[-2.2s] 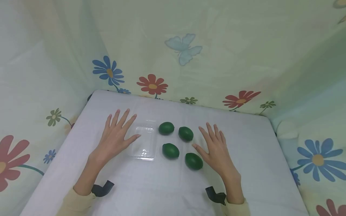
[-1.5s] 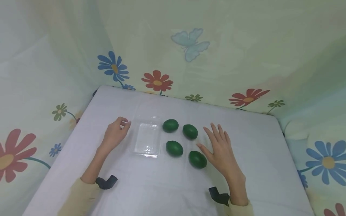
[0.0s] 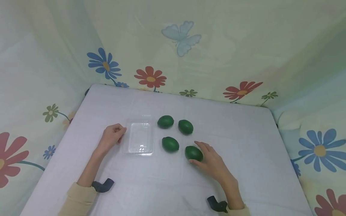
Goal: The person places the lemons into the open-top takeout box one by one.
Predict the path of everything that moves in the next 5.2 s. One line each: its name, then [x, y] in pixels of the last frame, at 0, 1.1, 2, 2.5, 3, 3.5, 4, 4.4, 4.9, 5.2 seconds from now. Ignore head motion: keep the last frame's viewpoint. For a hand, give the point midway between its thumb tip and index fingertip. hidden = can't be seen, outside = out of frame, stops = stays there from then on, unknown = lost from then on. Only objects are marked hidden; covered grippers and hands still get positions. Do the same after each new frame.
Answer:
green lemon: [194, 154] [192, 155] [162, 146] [140, 140] [136, 143] [137, 142] stops
right hand: [200, 151] [197, 154] [167, 146] [145, 142] [143, 143] [144, 143] [154, 141] [180, 140] [192, 127] [190, 125]

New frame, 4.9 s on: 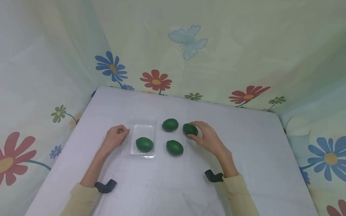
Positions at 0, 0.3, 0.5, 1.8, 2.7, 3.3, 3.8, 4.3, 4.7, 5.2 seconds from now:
green lemon: [190, 130] [190, 130] [189, 130] [188, 137] [159, 129] [142, 125] [141, 129] stops
right hand: [197, 130] [195, 128] [192, 128] [191, 136] [161, 130] [146, 126] [146, 130] [146, 130] [152, 128] [173, 138]

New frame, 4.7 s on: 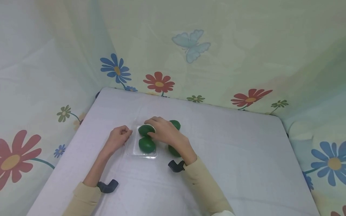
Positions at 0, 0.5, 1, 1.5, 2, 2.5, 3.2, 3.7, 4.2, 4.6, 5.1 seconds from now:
green lemon: [174, 151] [174, 151] [174, 151] [173, 149] [173, 150] [174, 150] [152, 134] [148, 134] [148, 135] stops
right hand: [154, 129] [175, 139] [179, 146] [176, 148] [177, 149] [176, 150] [155, 136] [150, 135] [150, 137] [155, 135] [174, 128]

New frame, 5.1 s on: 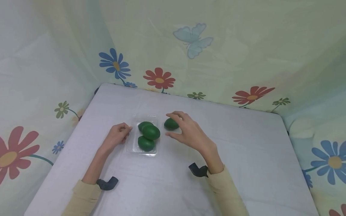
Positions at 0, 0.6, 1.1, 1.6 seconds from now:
green lemon: [171, 124] [170, 124] [170, 125] [163, 117]
right hand: [174, 126] [174, 124] [175, 124] [166, 117]

